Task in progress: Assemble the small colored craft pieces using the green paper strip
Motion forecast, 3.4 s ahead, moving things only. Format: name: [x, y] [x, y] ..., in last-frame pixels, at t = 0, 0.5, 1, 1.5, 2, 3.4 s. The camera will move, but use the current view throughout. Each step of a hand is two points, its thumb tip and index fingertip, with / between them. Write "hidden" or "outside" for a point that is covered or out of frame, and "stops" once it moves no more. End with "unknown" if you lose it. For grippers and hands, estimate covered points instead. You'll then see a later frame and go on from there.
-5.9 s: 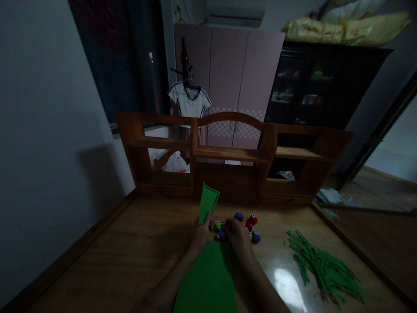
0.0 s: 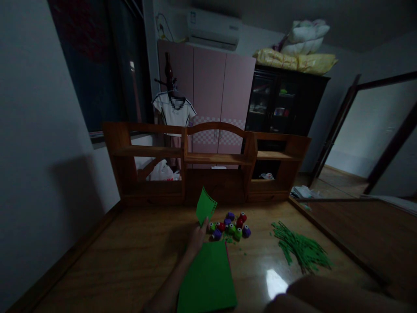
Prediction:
purple craft punch: [246, 232] [246, 232] [246, 232] [246, 232] [248, 227] [216, 219]

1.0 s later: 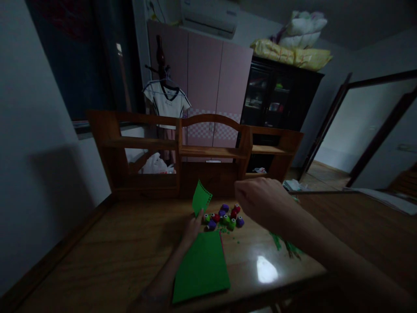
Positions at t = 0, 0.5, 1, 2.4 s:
purple craft punch: [240, 222] [240, 222] [242, 218] [210, 210]
left hand: [203, 210]/[204, 222] [204, 210]/[205, 220] [201, 207]/[201, 220] [203, 207]/[206, 212]
right hand: [242, 191]/[245, 200] [242, 223]/[242, 221] [239, 216]/[241, 218] [209, 213]/[209, 205]

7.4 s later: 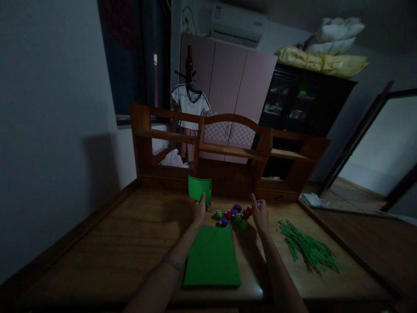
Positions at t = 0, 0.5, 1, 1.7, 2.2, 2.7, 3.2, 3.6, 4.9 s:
small green paper with punched edges: [199, 189] [214, 188] [213, 189] [223, 192] [215, 188] [214, 189] [211, 190] [213, 190] [226, 194]
purple craft punch: [259, 204] [258, 214] [258, 223] stops
purple craft punch: [238, 208] [238, 208] [238, 208] [238, 208] [238, 208] [238, 209] [244, 199] [234, 201] [230, 206]
left hand: [204, 192]/[209, 204] [214, 198]/[215, 210] [214, 198]/[214, 212] [220, 201]/[221, 208] [215, 198]/[216, 207] [214, 198]/[215, 207] [216, 199]/[216, 213] [221, 201]/[219, 212] [224, 204]/[224, 206]
right hand: [254, 198]/[255, 204] [254, 223]/[259, 220] [259, 225]/[263, 225] [243, 205]/[243, 203] [240, 207]/[239, 206] [240, 211]/[239, 207] [241, 202]/[242, 200] [235, 203]/[233, 199] [230, 208]/[230, 205]

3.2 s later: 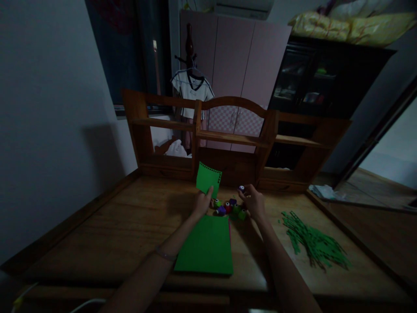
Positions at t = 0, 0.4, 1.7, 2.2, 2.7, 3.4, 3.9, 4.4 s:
small green paper with punched edges: [208, 179] [210, 179] [223, 184] [223, 184] [223, 184] [226, 187] [227, 187] [220, 180]
purple craft punch: [242, 189] [232, 190] [227, 195] [225, 195] [226, 196] [226, 196] [225, 197] [223, 198]
left hand: [213, 188]/[213, 202] [218, 190]/[216, 201] [222, 193]/[222, 195] unknown
right hand: [240, 192]/[242, 190] [232, 192]/[231, 189] [227, 198]/[227, 195] [226, 198]/[227, 199] [227, 197]/[227, 200] [226, 198]/[226, 199] [226, 196]/[225, 197] [222, 199]/[222, 197]

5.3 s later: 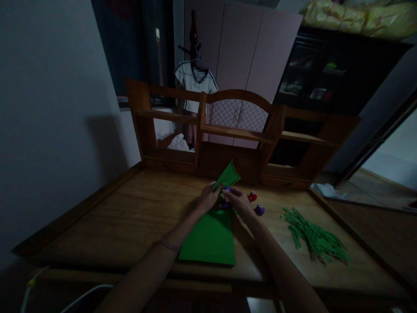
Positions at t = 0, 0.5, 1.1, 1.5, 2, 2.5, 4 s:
purple craft punch: [227, 191] [227, 189] [227, 190] [231, 191] [225, 192] [228, 191] [240, 185]
right hand: [227, 192]/[226, 193] [228, 191]/[227, 192] [227, 192]/[226, 193] [229, 191]/[230, 196] [225, 195]/[224, 193] [230, 188]/[227, 189] [248, 179]/[237, 185]

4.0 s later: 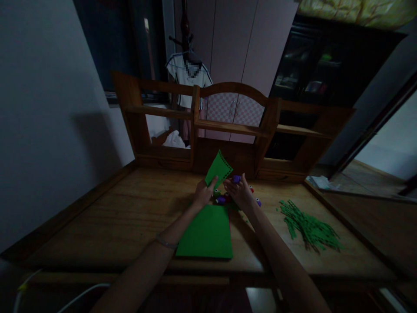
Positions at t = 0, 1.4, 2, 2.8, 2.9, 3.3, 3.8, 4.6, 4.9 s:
small green paper with punched edges: hidden [208, 165] [213, 167] [219, 168] [220, 169] [218, 168] stops
purple craft punch: [237, 180] [236, 178] [235, 180] [236, 177] [235, 178] [237, 178] [225, 183] stops
right hand: [244, 174]/[234, 181] [242, 174]/[234, 176] [239, 175]/[233, 179] [243, 174]/[236, 177] [242, 174]/[236, 177] [244, 174]/[238, 176] [224, 187]/[225, 182] stops

